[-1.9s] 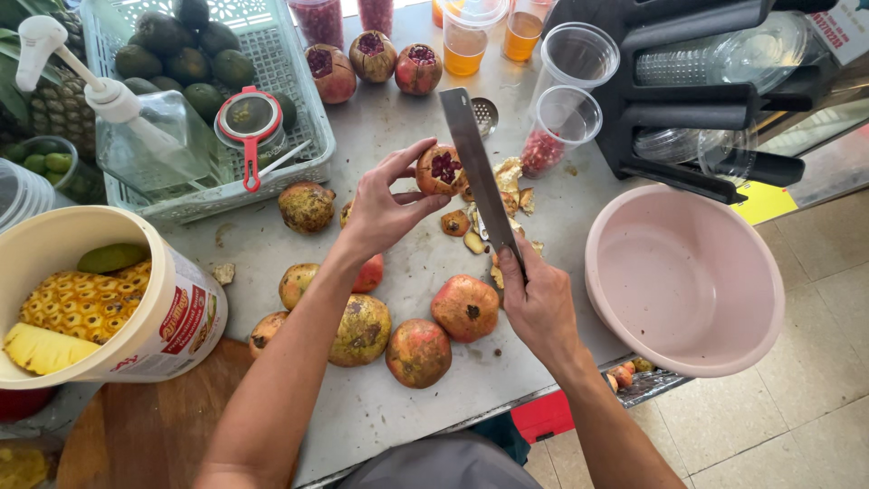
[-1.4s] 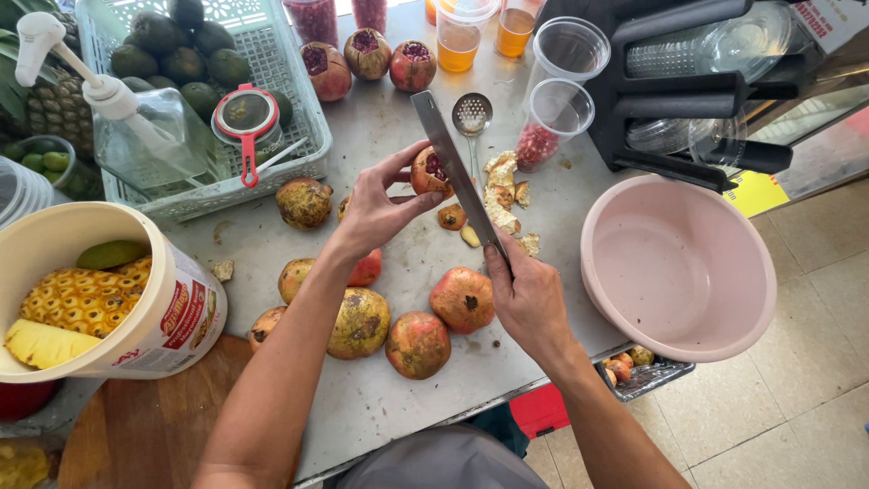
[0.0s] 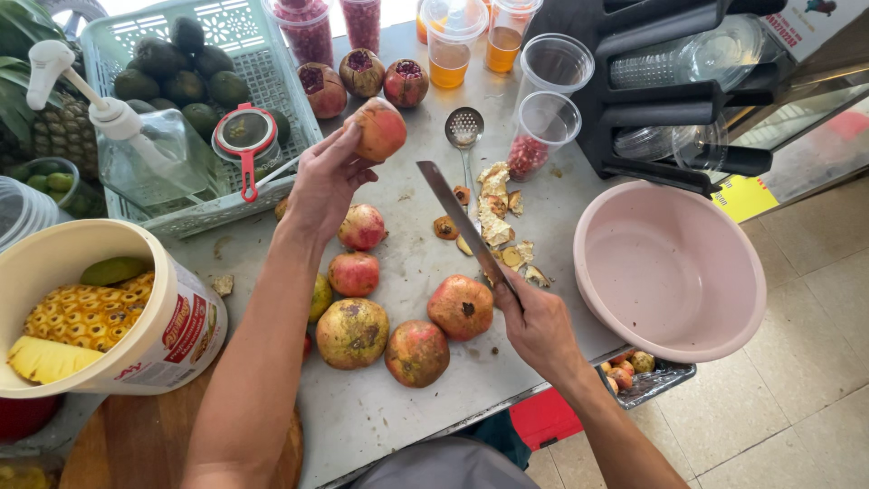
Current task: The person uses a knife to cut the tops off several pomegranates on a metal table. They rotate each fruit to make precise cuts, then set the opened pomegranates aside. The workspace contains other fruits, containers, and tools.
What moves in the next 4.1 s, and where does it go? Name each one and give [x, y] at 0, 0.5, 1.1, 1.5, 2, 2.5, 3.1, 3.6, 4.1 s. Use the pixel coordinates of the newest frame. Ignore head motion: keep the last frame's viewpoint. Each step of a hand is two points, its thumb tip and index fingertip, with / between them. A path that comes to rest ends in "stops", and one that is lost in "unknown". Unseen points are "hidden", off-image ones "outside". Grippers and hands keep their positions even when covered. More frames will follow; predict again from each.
cleaver with wooden handle: [478, 247] [500, 220] [492, 210] [472, 227] [482, 230] [448, 230] [452, 235] [457, 238] [468, 230]
small orange-red pomegranate: [377, 132] [381, 106] [378, 96] [377, 109] stops
pinkish-red pomegranate: [361, 227] [361, 227] [361, 227] [360, 226] [400, 194] [408, 205] [410, 202] [410, 202] [420, 196]
left hand: [354, 132]/[372, 125] [398, 110]/[372, 104] [392, 121]/[371, 107] [371, 250]/[364, 204] [385, 175]/[395, 179] [407, 184]/[411, 181] [414, 182]/[409, 181] [416, 182]/[410, 179] [405, 183]/[411, 172]
right hand: [496, 286]/[492, 256] [507, 245]/[502, 245] [501, 234]/[495, 228] [483, 253]/[479, 254] [490, 282]/[490, 252] [472, 290]/[476, 253] [476, 295]/[479, 260] [482, 296]/[483, 263] [488, 261]/[482, 246]

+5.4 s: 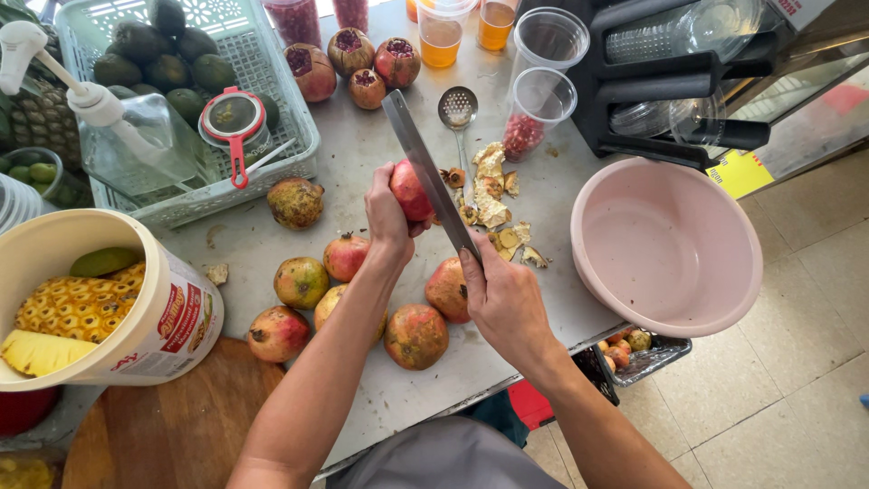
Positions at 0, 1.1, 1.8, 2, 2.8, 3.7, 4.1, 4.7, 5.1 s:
cleaver with wooden handle: [444, 204] [450, 196] [444, 205] [446, 196] [447, 203] [440, 192] [462, 216] [440, 203] [442, 199]
pinkish-red pomegranate: [415, 189] [403, 174] [410, 182] [416, 188] [390, 165] [407, 180] [377, 149] [397, 176] [408, 187]
left hand: [386, 163]/[411, 173] [362, 145]/[417, 176] [374, 150]/[408, 176] [383, 158]/[412, 186] [348, 134]/[401, 160] [378, 147]/[400, 168] [337, 133]/[385, 146] [367, 146]/[414, 162] [382, 154]/[408, 179]
right hand: [463, 252]/[463, 232] [475, 253]/[472, 232] [467, 254]/[467, 229] [468, 244]/[465, 220] [472, 255]/[468, 233] [467, 244]/[463, 224] [486, 266]/[482, 246] [466, 252]/[462, 230] [468, 249]/[463, 230]

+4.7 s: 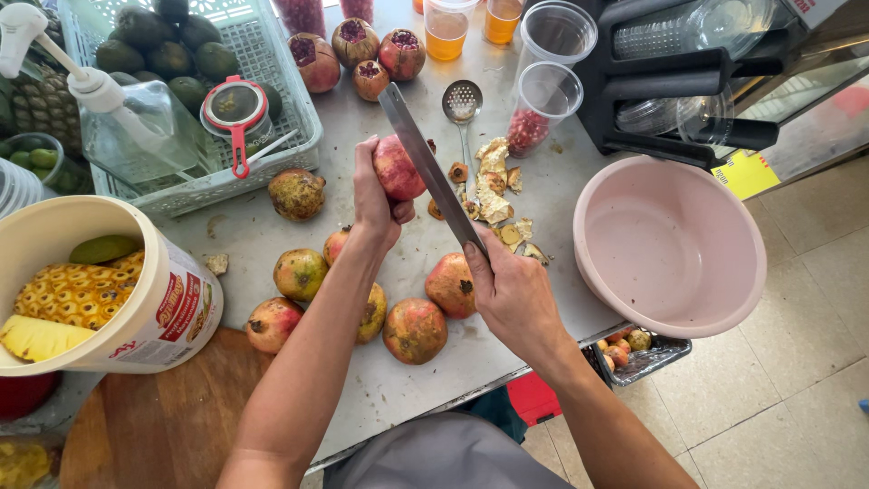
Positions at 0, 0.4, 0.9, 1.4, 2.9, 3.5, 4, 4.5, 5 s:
cleaver with wooden handle: [444, 196] [446, 191] [461, 211] [455, 191] [463, 218] [468, 231] [474, 231] [463, 226] [503, 238]
pinkish-red pomegranate: [401, 167] [412, 179] [376, 151] [398, 164] [379, 159] [379, 156] [380, 151] [384, 159] [403, 164]
left hand: [371, 136]/[419, 154] [386, 144]/[412, 171] [337, 122]/[381, 145] [365, 134]/[405, 157] [348, 127]/[383, 147] [348, 127]/[382, 143] [351, 121]/[374, 135] [346, 153]/[370, 138] [369, 152]/[391, 134]
right hand: [469, 245]/[465, 223] [472, 243]/[467, 223] [484, 262]/[476, 238] [477, 246]/[473, 226] [489, 271]/[485, 238] [500, 274]/[496, 241] [511, 267]/[499, 241] [490, 267]/[485, 241] [534, 255]/[520, 290]

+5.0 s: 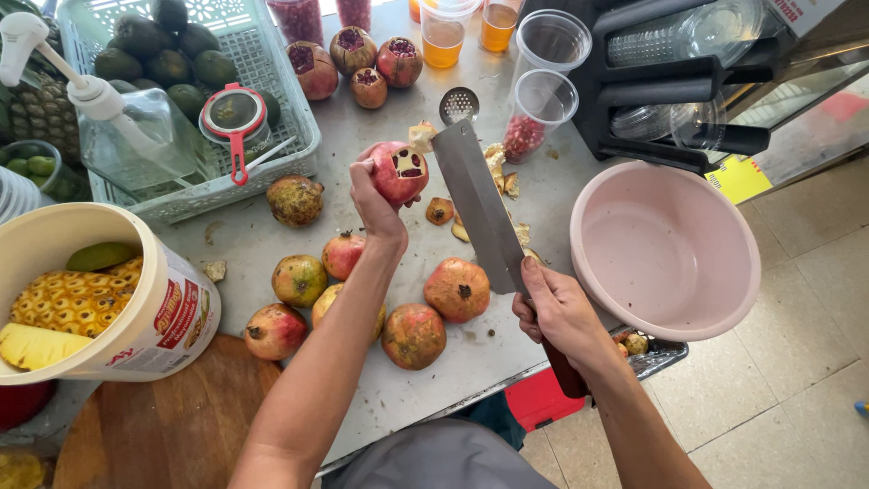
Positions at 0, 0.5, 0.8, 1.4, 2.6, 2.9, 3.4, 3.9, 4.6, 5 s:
cleaver with wooden handle: [497, 244] [507, 232] [500, 234] [483, 249] [484, 249] [478, 235] [503, 226] [502, 179] [472, 200] [468, 202]
pinkish-red pomegranate: [398, 173] [406, 180] [406, 184] [396, 176] [393, 172] [398, 170] [403, 177] [446, 205] [433, 182] [431, 182]
left hand: [364, 161]/[386, 143] [380, 157]/[404, 151] [381, 157]/[407, 153] [375, 148]/[398, 152] [361, 148]/[385, 142] [361, 149]/[387, 140] [374, 149]/[396, 152] [410, 174]/[443, 180] [447, 220]/[430, 148] [449, 216]/[432, 145]
right hand: [527, 261]/[515, 296] [538, 266]/[528, 293] [531, 268]/[526, 253] [514, 286]/[508, 260] [500, 283]/[501, 253] [510, 275]/[505, 249] [532, 258]/[525, 291] [472, 214]/[473, 214] [492, 259]/[493, 235] [489, 255]/[489, 229]

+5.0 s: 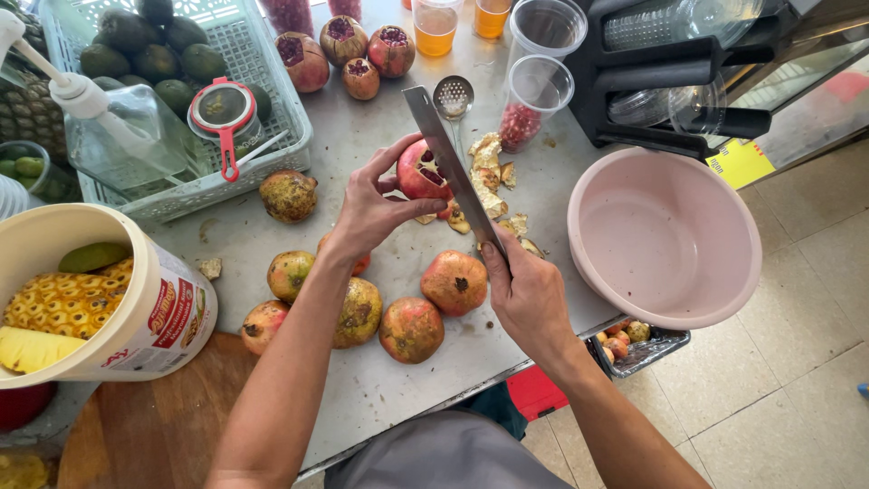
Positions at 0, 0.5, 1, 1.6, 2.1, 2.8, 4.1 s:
cleaver with wooden handle: [463, 193] [466, 222] [473, 205] [457, 187] [458, 195] [470, 203] [457, 185]
pinkish-red pomegranate: [425, 173] [396, 141] [385, 140] [418, 157] [414, 149] [382, 131] [422, 162]
left hand: [444, 208]/[425, 135] [400, 160]/[392, 116] [401, 154]/[388, 112] [430, 195]/[407, 118] [423, 183]/[397, 117] [389, 149]/[370, 106] [438, 199]/[417, 125]
right hand: [485, 247]/[485, 220] [491, 273]/[489, 244] [498, 261]/[497, 238] [481, 244]/[481, 213] [481, 246]/[480, 216] [496, 257]/[494, 232] [482, 239]/[480, 214]

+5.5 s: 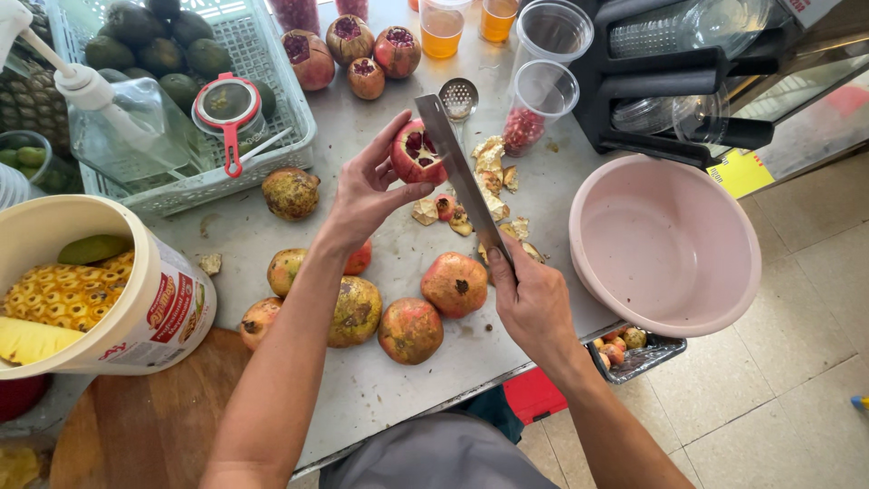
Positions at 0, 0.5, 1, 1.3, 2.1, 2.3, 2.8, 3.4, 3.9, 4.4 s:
cleaver with wooden handle: [470, 196] [466, 197] [469, 233] [479, 224] [463, 194] [462, 187] [487, 232] [500, 213] [494, 199] [496, 186]
pinkish-red pomegranate: [422, 153] [428, 164] [395, 134] [379, 125] [430, 167] [435, 166] [385, 121] [404, 144] [344, 103] [340, 92]
left hand: [431, 195]/[406, 113] [437, 201]/[420, 124] [388, 153]/[381, 102] [371, 140]/[365, 100] [436, 200]/[419, 129] [438, 202]/[423, 133] [375, 141]/[373, 94] [419, 178]/[395, 114] [372, 101]/[320, 101] [377, 111]/[329, 108]
right hand: [493, 254]/[494, 231] [488, 249]/[484, 227] [493, 279]/[488, 248] [502, 275]/[500, 248] [482, 245]/[484, 218] [484, 242]/[485, 216] [509, 278]/[507, 251] [511, 251]/[505, 245] [506, 228]/[500, 217] [508, 214]/[501, 219]

